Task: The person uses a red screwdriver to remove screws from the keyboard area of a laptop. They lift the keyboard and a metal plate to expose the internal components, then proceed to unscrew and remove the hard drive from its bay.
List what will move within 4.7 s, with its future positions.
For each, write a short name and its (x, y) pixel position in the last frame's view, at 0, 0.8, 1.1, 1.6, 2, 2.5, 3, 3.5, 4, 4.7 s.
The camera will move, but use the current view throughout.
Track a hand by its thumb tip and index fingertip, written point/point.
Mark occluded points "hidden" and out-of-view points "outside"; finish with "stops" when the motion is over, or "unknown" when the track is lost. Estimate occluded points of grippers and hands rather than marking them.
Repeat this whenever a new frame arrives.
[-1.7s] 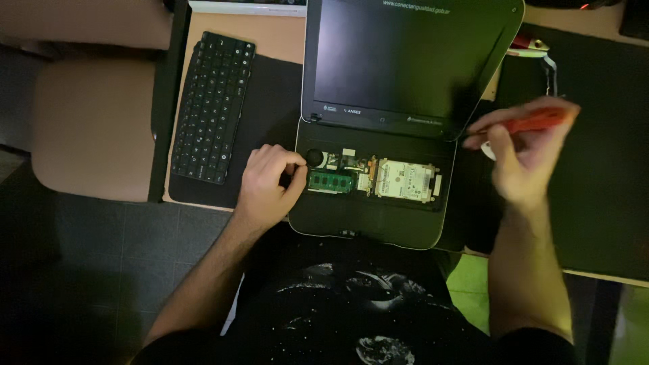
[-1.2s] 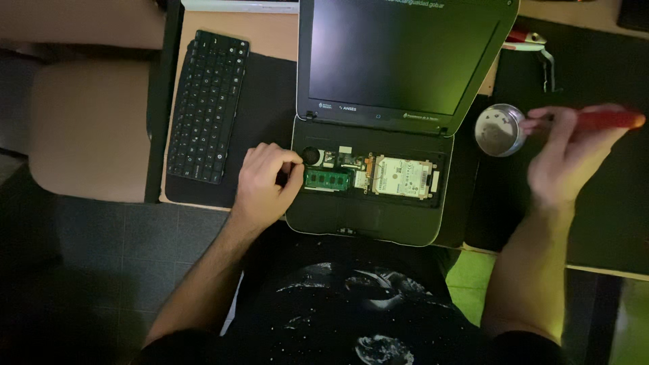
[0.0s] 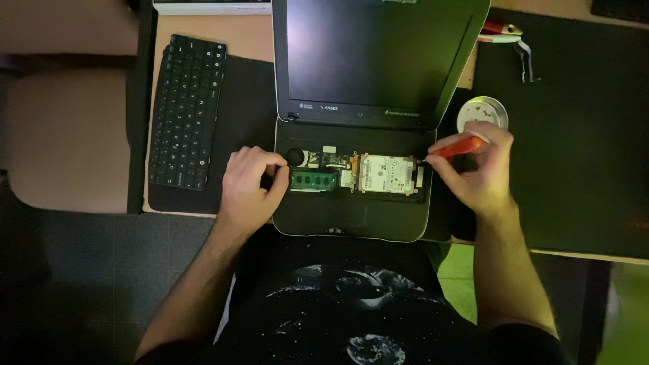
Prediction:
red screwdriver: (449, 150) (443, 157) (448, 157) (445, 154) (447, 154) (446, 153) (449, 154) (449, 153) (451, 149) (541, 123)
right hand: (426, 155)/(467, 130) (466, 153)/(445, 150) (453, 158)/(464, 145) (479, 144)/(456, 143) (467, 142)/(455, 146) (482, 141)/(448, 145) (483, 147)/(449, 141) (458, 157)/(465, 141) (474, 144)/(444, 128) (504, 121)/(539, 108)

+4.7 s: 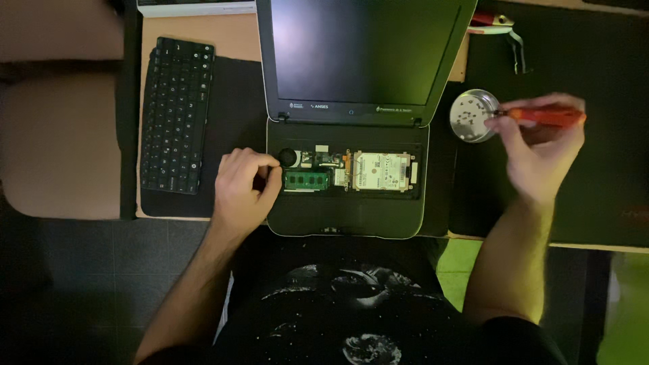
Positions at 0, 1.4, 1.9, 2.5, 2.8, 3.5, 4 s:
red screwdriver: (533, 116) (439, 181) (430, 185) (442, 188) (443, 182) (442, 186) (444, 190)
right hand: (497, 114)/(532, 100) (420, 185)/(458, 161) (431, 191)/(432, 172) (450, 192)/(459, 182) (465, 182)/(457, 174) (469, 179)/(444, 174) (443, 204)/(450, 178)

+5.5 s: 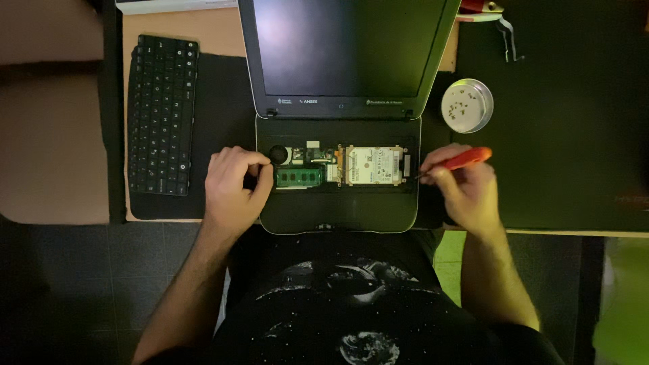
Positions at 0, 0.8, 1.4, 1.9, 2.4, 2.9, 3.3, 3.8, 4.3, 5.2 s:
red screwdriver: (454, 162) (522, 131) (391, 157) (364, 149) (363, 162) (356, 173) (354, 190) (349, 184) (353, 181) (352, 178)
left hand: (264, 162)/(268, 164) (267, 164)/(268, 164) (266, 164)/(269, 166) (297, 180)/(296, 178) (325, 180)/(325, 178) (325, 178)/(317, 184) (326, 180)/(319, 184) (324, 180)/(319, 185) (325, 180)/(319, 186) (326, 181)/(323, 182)
right hand: (429, 170)/(426, 162) (505, 126)/(471, 134) (372, 167)/(384, 150) (345, 162)/(352, 147) (344, 174)/(354, 152) (338, 183)/(345, 164) (350, 189)/(335, 181) (351, 186)/(338, 185) (362, 178)/(337, 169) (348, 194)/(349, 170)

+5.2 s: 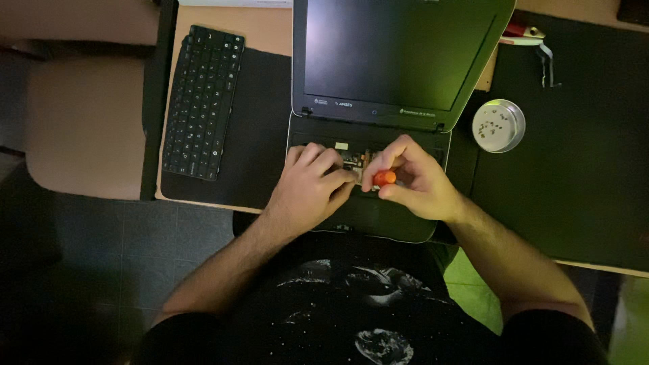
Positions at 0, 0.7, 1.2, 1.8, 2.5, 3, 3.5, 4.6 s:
red screwdriver: (381, 178) (389, 165) (572, 114) (620, 107) (382, 193) (368, 189) (367, 187) (395, 183)
left hand: (352, 180)/(349, 180) (350, 178)/(348, 181) (353, 181)/(351, 178) (353, 179)/(352, 179) (352, 179)/(345, 184) (352, 182)/(346, 183) (352, 184)/(345, 185) (362, 190)/(357, 170)
right hand: (376, 193)/(378, 171) (384, 172)/(374, 153) (524, 117)/(545, 106) (599, 109)/(593, 101) (374, 185)/(376, 176) (371, 184)/(376, 175) (364, 191)/(369, 176) (379, 178)/(386, 175)

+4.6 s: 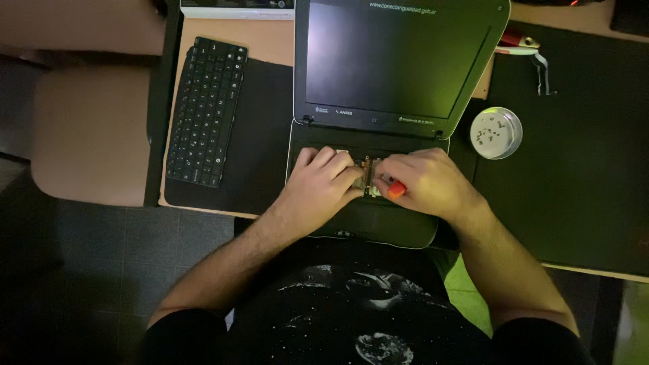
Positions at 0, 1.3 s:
red screwdriver: (396, 187) (405, 176)
left hand: (362, 194)/(358, 175) (285, 159)/(285, 151)
right hand: (379, 182)/(387, 179) (388, 165)/(383, 160)

